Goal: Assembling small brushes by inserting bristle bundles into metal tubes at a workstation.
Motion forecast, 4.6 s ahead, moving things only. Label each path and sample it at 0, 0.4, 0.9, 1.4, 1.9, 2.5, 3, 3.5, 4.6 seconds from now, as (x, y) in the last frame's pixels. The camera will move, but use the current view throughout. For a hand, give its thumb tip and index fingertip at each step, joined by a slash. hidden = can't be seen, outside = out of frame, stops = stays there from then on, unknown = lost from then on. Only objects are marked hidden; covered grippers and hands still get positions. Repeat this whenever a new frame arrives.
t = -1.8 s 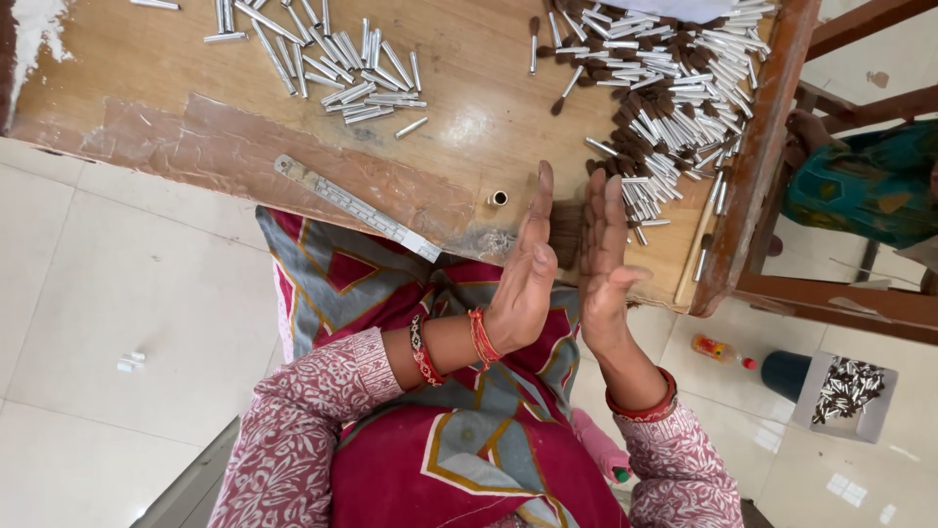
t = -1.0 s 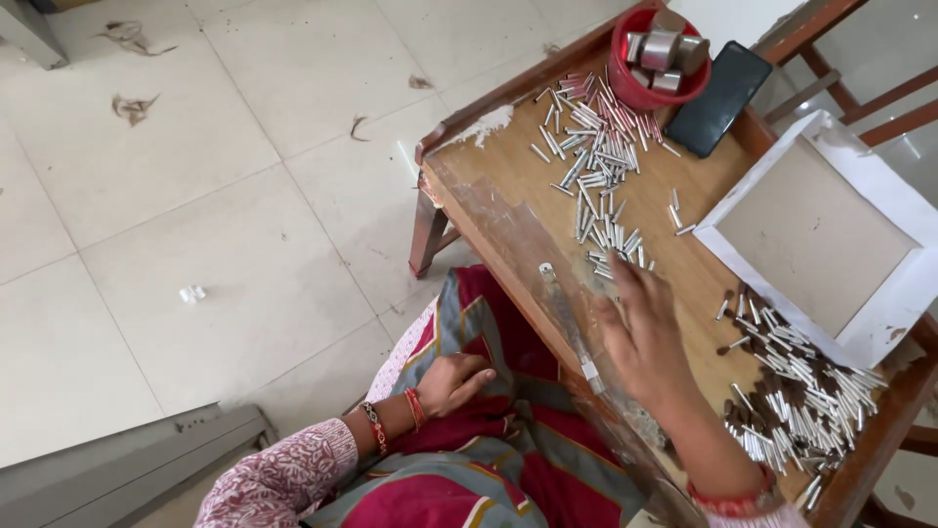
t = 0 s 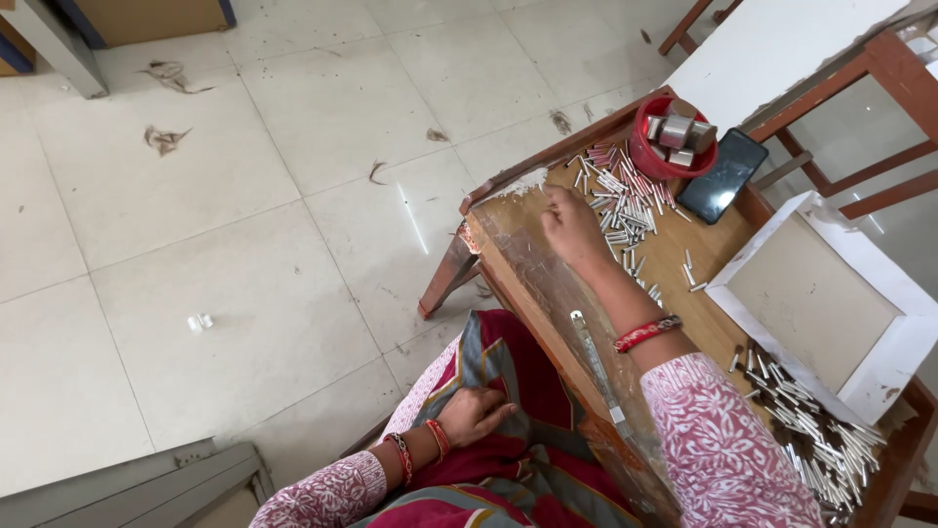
tuft of brown bristles: hidden hidden hidden hidden hidden outside (680, 521) hidden outside
left hand: (512, 411)/(498, 413) (512, 410)/(500, 407) (581, 414)/(578, 412) (737, 493)/(749, 481) (692, 488)/(749, 482) (686, 490)/(746, 474) (693, 498)/(738, 473) (718, 502)/(774, 467) outside
right hand: (547, 212)/(546, 191) (717, 362)/(704, 343) (736, 484)/(735, 479) outside/(717, 520) outside/(697, 524) outside/(695, 526) outside outside/(685, 522) outside

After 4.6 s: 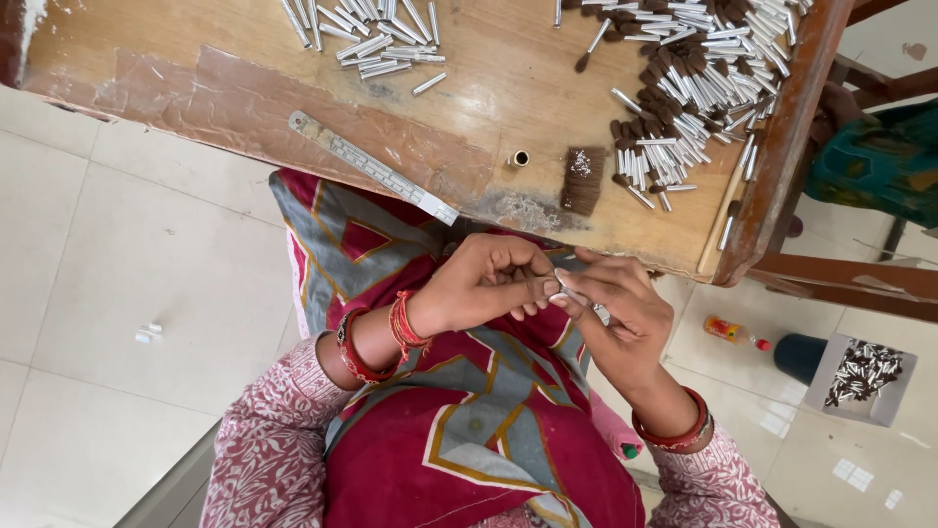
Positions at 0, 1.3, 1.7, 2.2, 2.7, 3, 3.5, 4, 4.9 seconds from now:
small brass cup mould: (519, 160) (547, 259) (532, 269) (528, 265) (532, 255) (527, 243) (538, 252) (518, 235) (560, 232)
tuft of brown bristles: (557, 285) (553, 260) (555, 268) (553, 260) (550, 250) hidden hidden hidden (558, 232)
left hand: (548, 288)/(551, 290) (526, 271)/(534, 251) (514, 279)/(525, 255) (516, 274)/(514, 228) (519, 262)/(522, 209) (434, 128)/(423, 114) (458, 149)/(442, 131) (510, 256)/(490, 226) (555, 249)/(542, 227)
right hand: (555, 300)/(563, 275) (568, 270)/(570, 258) (549, 288)/(568, 250) (547, 287)/(557, 246) (545, 261)/(551, 235) (539, 242)/(546, 220) (542, 248)/(551, 231) (545, 231)/(551, 212) (567, 249)/(562, 219)

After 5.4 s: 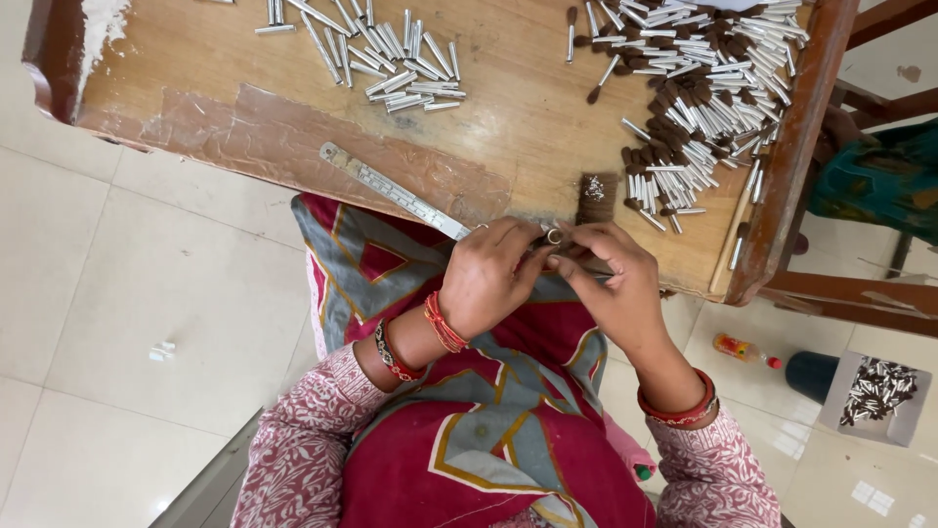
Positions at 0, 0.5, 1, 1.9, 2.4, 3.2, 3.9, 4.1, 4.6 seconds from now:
short silver metal tube: (441, 106) (441, 106) (441, 106) (441, 106) (441, 106) (514, 163) (543, 275) stops
longer silver metal tube: hidden hidden hidden (524, 306) (527, 308) (411, 100) stops
tuft of brown bristles: (554, 236) (547, 237) (552, 281) (540, 307) (531, 312) (542, 298) (553, 284) stops
left hand: (543, 252)/(537, 234) (540, 260)/(537, 240) (536, 278)/(555, 290) (522, 302)/(530, 301) (522, 309)/(528, 313) (480, 189)/(507, 144) (526, 270)/(529, 262) (528, 273)/(531, 264) (518, 270)/(521, 253)
right hand: (562, 264)/(566, 233) (555, 245)/(554, 228) (565, 282)/(566, 265) (546, 314)/(550, 274) (551, 318)/(540, 300) (569, 283)/(563, 266) (569, 287)/(569, 277) (568, 289)/(568, 278) (554, 288)/(558, 272)

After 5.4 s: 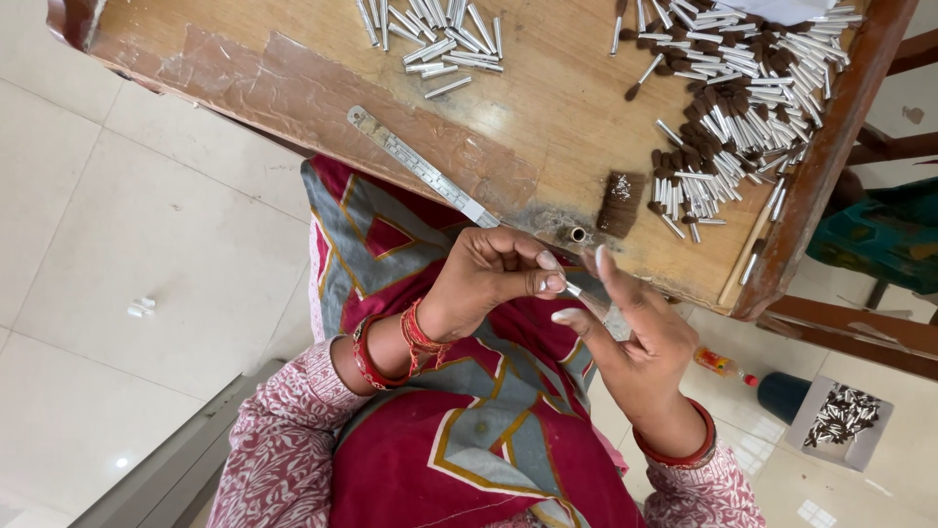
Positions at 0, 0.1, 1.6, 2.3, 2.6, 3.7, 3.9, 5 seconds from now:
short silver metal tube: (566, 285) (565, 285) (577, 284) (559, 236) (545, 212) (563, 227) (560, 226) (605, 264)
tuft of brown bristles: (591, 299) (592, 301) (604, 291) (575, 258) (575, 255) (575, 247) (577, 250) (588, 261)
silver brush with brown tip: hidden (777, 204) (777, 204) (777, 204) (798, 205) (582, 262) (750, 231) (785, 193)
left hand: (549, 279)/(551, 266) (548, 280)/(551, 265) (555, 282)/(552, 271) (550, 241)/(556, 231) (533, 217)/(535, 205) (553, 232)/(560, 217) (553, 235)/(556, 218) (578, 283)/(581, 267)
right hand: (570, 306)/(598, 256) (569, 312)/(608, 251) (579, 318)/(606, 274) (778, 231)/(807, 233) (788, 233)/(831, 214) (589, 283)/(587, 257) (731, 282)/(741, 233) (604, 268)/(608, 260)

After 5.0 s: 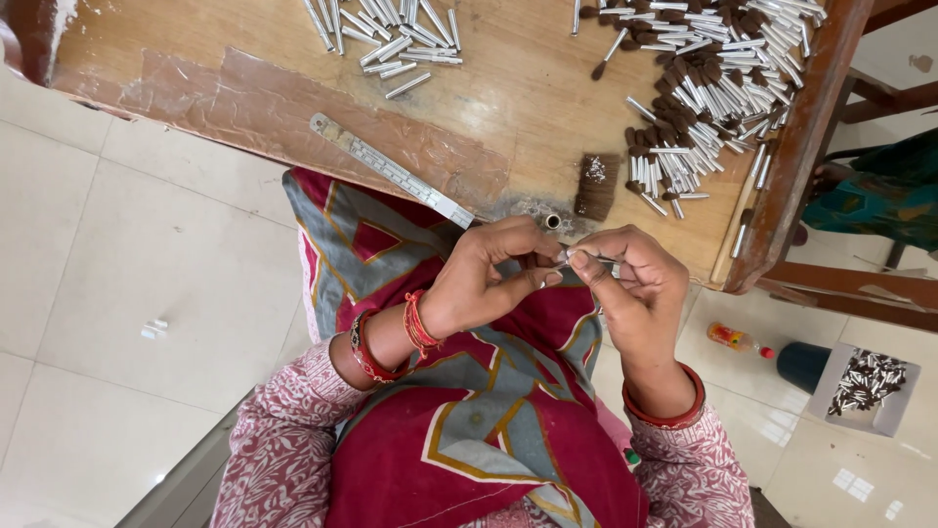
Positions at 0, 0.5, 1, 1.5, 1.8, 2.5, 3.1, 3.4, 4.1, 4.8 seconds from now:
short silver metal tube: (579, 257) (556, 255) (508, 253) (493, 243) (493, 243) (515, 264) (534, 270) (637, 240) hidden hidden
tuft of brown bristles: (561, 255) (543, 257) (493, 238) (476, 231) (477, 230) (507, 256) (527, 271) (616, 241) hidden hidden
left hand: (554, 279)/(554, 263) (534, 277)/(527, 241) (455, 260)/(450, 241) (427, 232)/(433, 203) (430, 235)/(435, 204) (495, 266)/(502, 247) (531, 291)/(529, 279) (566, 254)/(575, 224) (602, 204)/(610, 186) (602, 225)/(625, 162)
right hand: (578, 261)/(581, 253) (553, 274)/(560, 261) (514, 260)/(513, 241) (501, 251)/(495, 233) (502, 253)/(494, 234) (522, 278)/(525, 268) (545, 270)/(546, 268) (636, 232)/(640, 230) (637, 260)/(609, 233) (607, 252)/(607, 242)

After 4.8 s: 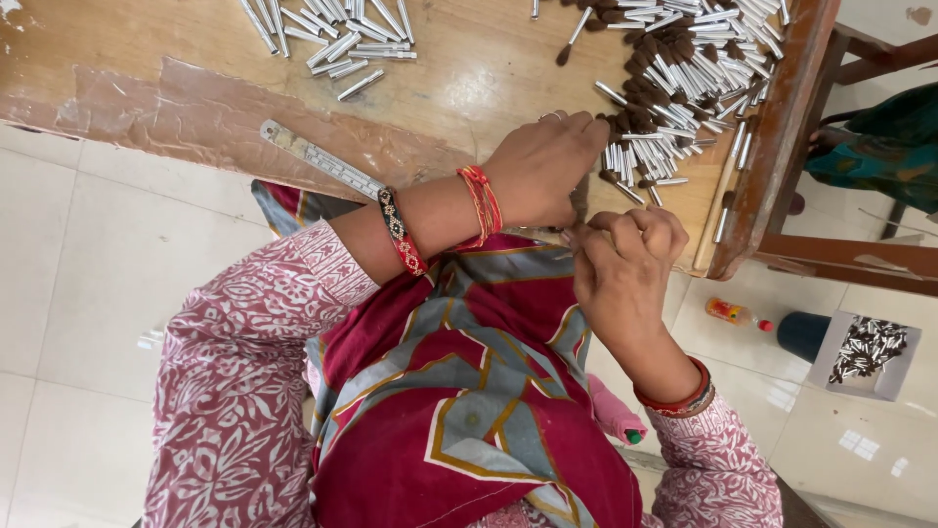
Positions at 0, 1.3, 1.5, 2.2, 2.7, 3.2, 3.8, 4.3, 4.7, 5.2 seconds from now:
small brass cup mould: (522, 218) (522, 218) (522, 218) (522, 218) (540, 227) (533, 232) (529, 239) (535, 227) (539, 229) (541, 234)
tuft of brown bristles: (570, 232) (548, 262) (549, 270) (559, 252) (544, 226) (548, 235) (547, 243) hidden hidden hidden
left hand: (572, 215)/(589, 147) (537, 276)/(536, 255) (528, 273)/(533, 267) (505, 248)/(504, 248) (521, 238)/(530, 214) (519, 243)/(522, 218) (515, 253)/(508, 178) (385, 122)/(379, 108) (390, 103)/(395, 89) (370, 108)/(356, 96)
right hand: (578, 242)/(577, 233) (562, 275)/(562, 265) (557, 281)/(560, 273) (570, 265)/(574, 253) (563, 232)/(560, 221) (543, 253)/(554, 214) (534, 259)/(554, 210) (536, 234)/(539, 217) stops

